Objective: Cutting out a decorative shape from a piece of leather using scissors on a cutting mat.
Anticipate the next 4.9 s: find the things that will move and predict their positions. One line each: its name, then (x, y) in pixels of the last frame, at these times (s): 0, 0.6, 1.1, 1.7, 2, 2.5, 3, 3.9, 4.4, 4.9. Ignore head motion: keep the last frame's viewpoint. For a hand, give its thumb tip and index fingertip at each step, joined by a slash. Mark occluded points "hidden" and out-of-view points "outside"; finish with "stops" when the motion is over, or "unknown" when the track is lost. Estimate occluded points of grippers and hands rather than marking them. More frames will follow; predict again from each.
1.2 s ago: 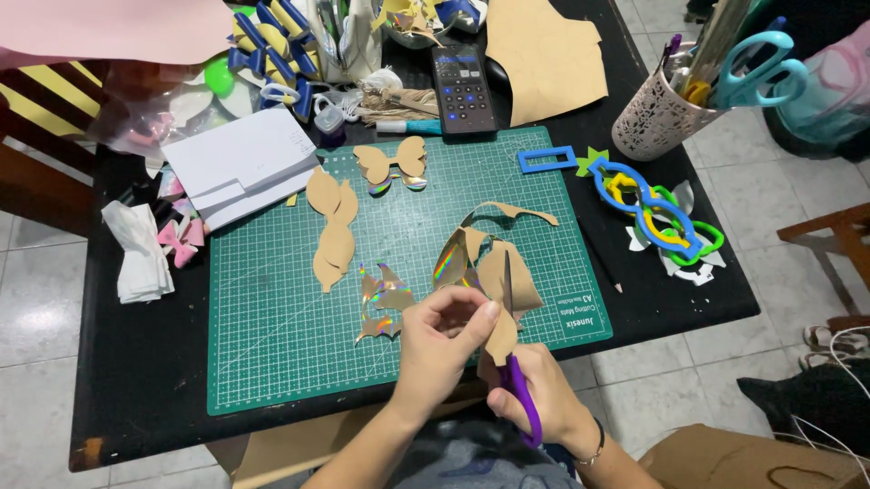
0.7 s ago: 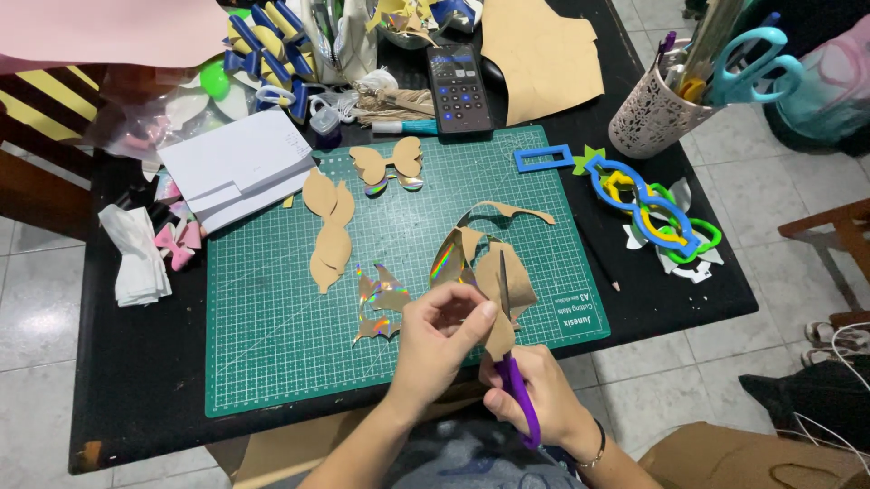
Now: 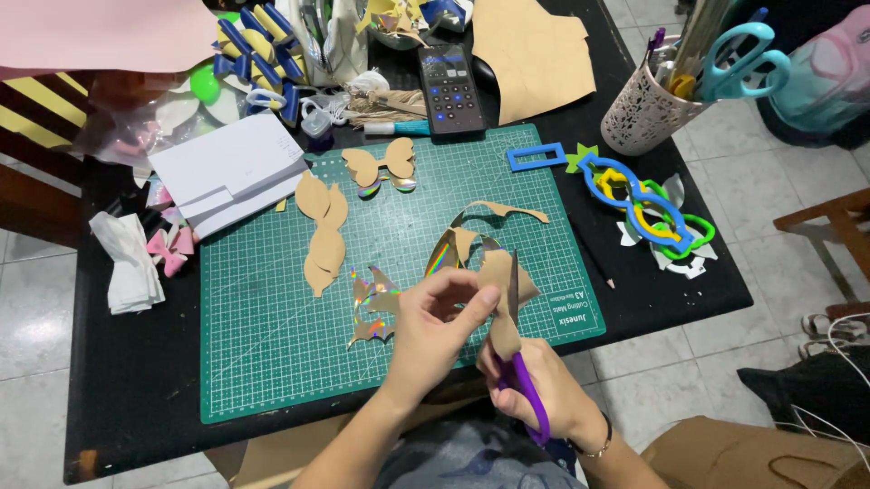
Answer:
purple-handled scissors: (515, 359) (512, 359) (511, 359) (509, 356) (514, 351) (522, 364) (522, 360) (525, 365) (526, 365) (532, 368)
tan bow-shaped leather piece: (502, 302) (508, 310) (507, 311) (502, 308) (506, 307) (495, 320) stops
left hand: (497, 293)/(492, 293) (491, 301)/(489, 308) (491, 304)/(487, 311) (491, 294)/(491, 297) (497, 294)/(491, 305) (489, 303)/(489, 308) (492, 309)/(493, 309) (497, 316)/(499, 318) (498, 317)/(499, 322) (500, 320)/(502, 326)
right hand: (502, 397)/(500, 382) (504, 401)/(492, 387) (506, 402)/(488, 387) (496, 390)/(488, 353) (510, 390)/(496, 373) (511, 396)/(517, 401) (515, 402)/(508, 401) (526, 415)/(514, 391) (529, 420)/(515, 395) (533, 422)/(530, 398)

